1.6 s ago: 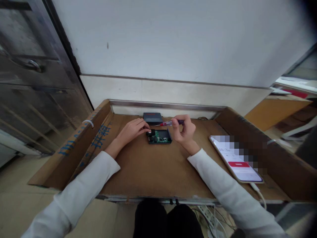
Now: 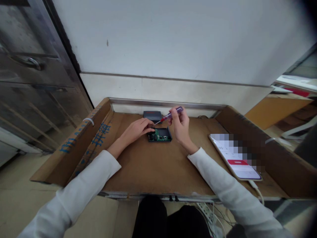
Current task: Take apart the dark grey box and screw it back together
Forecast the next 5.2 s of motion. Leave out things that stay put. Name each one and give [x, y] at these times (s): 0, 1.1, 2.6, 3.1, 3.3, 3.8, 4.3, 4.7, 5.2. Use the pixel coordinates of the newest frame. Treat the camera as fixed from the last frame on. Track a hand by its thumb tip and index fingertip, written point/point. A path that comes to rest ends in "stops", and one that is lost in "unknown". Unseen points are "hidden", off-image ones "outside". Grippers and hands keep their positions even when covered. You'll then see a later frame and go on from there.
purple and red screwdriver: [167, 116] [162, 121] [158, 112] [157, 115] [156, 118] [156, 118] [162, 108] [162, 108] [163, 100]
left hand: [155, 130]/[153, 126] [155, 145]/[155, 128] [155, 137]/[154, 127] [155, 139]/[155, 128] [155, 141]/[155, 128] [155, 143]/[154, 129] [155, 132]/[155, 129] [155, 128]/[154, 126] [152, 119]/[150, 122]
right hand: [174, 109]/[171, 112] [161, 118]/[162, 120] [157, 110]/[157, 108] [156, 114]/[155, 111] [155, 116]/[154, 114] [155, 117]/[155, 114] [161, 105]/[163, 102] [162, 104]/[164, 102] [166, 94]/[167, 92]

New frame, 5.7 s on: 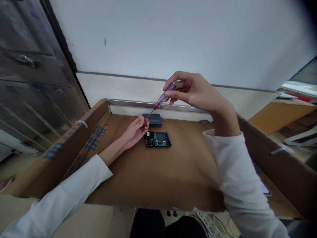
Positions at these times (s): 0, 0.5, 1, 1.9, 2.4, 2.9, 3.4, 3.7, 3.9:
purple and red screwdriver: [160, 101] [159, 101] [158, 102] [151, 115] [153, 112] [155, 110] [159, 107] stops
right hand: [163, 95]/[165, 92] [162, 95]/[164, 93] [161, 97]/[164, 94] [152, 117]/[155, 116] [154, 115]/[157, 112] [158, 113]/[161, 109] [162, 108]/[163, 103] stops

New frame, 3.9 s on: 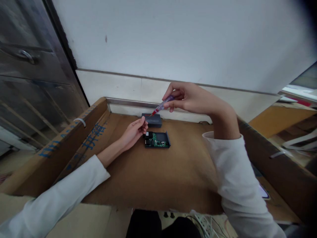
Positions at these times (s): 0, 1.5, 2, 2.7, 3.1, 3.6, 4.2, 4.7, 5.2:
purple and red screwdriver: [159, 108] [158, 123] [158, 123] [155, 124] [155, 124] [152, 124] [156, 125] stops
left hand: [145, 117]/[147, 124] [144, 123]/[147, 124] [145, 124]/[148, 125] [150, 130]/[151, 132] [150, 130]/[150, 132] [150, 130]/[149, 132] [150, 131]/[150, 133] [151, 140]/[153, 133] [153, 151]/[154, 134]
right hand: [163, 107]/[165, 103] [160, 123]/[159, 120] [160, 122]/[159, 119] [155, 121]/[159, 121] [152, 117]/[162, 121] [154, 119]/[155, 122] [152, 117]/[155, 120] [148, 115]/[160, 124] [160, 127]/[157, 123]

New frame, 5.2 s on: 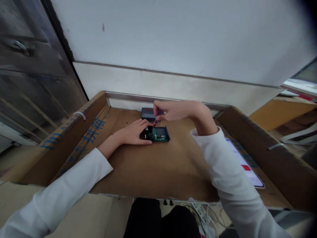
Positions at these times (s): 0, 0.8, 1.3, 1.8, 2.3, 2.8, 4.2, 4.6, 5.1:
right hand: [160, 121]/[157, 117] [153, 118]/[156, 115] [152, 118]/[162, 125] [157, 122]/[154, 113] [150, 118]/[162, 124] [157, 121]/[157, 111] [148, 107]/[160, 114] [155, 119]/[156, 115] [145, 105]/[158, 114]

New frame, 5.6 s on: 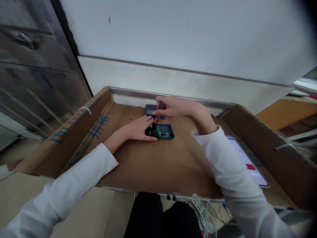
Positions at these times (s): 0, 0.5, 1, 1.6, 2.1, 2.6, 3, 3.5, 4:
purple and red screwdriver: [159, 114] [168, 108] [196, 111] [195, 115] [204, 112] [186, 116] [181, 121] stops
dark grey box base with green circuit board: [161, 131] [161, 131] [162, 129] [166, 125] [169, 128] [169, 137] stops
left hand: [157, 141]/[157, 125] [157, 140]/[158, 125] [157, 138]/[160, 121] [159, 134]/[165, 119] [162, 139]/[165, 119] [163, 142]/[166, 127] stops
right hand: [154, 114]/[159, 112] [163, 98]/[176, 108] [203, 102]/[205, 113] [202, 105]/[201, 111] [220, 97]/[212, 107] [202, 96]/[198, 109] [190, 102]/[189, 115] stops

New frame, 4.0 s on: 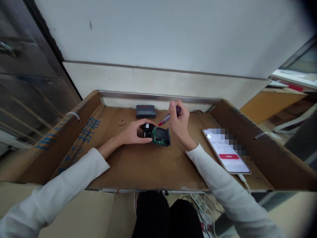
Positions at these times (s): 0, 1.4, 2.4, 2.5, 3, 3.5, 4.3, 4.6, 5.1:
purple and red screwdriver: [165, 120] [166, 120] [157, 120] [157, 120] [156, 118] [183, 111] hidden hidden [172, 135]
dark grey box base with green circuit board: [157, 135] [157, 135] [156, 134] [157, 134] [157, 133] [157, 133] [154, 123] [153, 119] [166, 105]
left hand: [152, 140]/[154, 126] [152, 141]/[155, 126] [153, 142]/[153, 127] [153, 143]/[153, 127] [152, 143]/[154, 127] [151, 143]/[154, 127] [147, 132]/[150, 116] [150, 130]/[149, 108] [146, 122]/[143, 109]
right hand: [172, 102]/[172, 114] [172, 103]/[171, 114] [159, 111]/[152, 107] [160, 111]/[152, 105] [153, 113]/[157, 115] [182, 96]/[181, 105] [165, 108]/[158, 125] [162, 110]/[154, 121] [178, 106]/[165, 107]

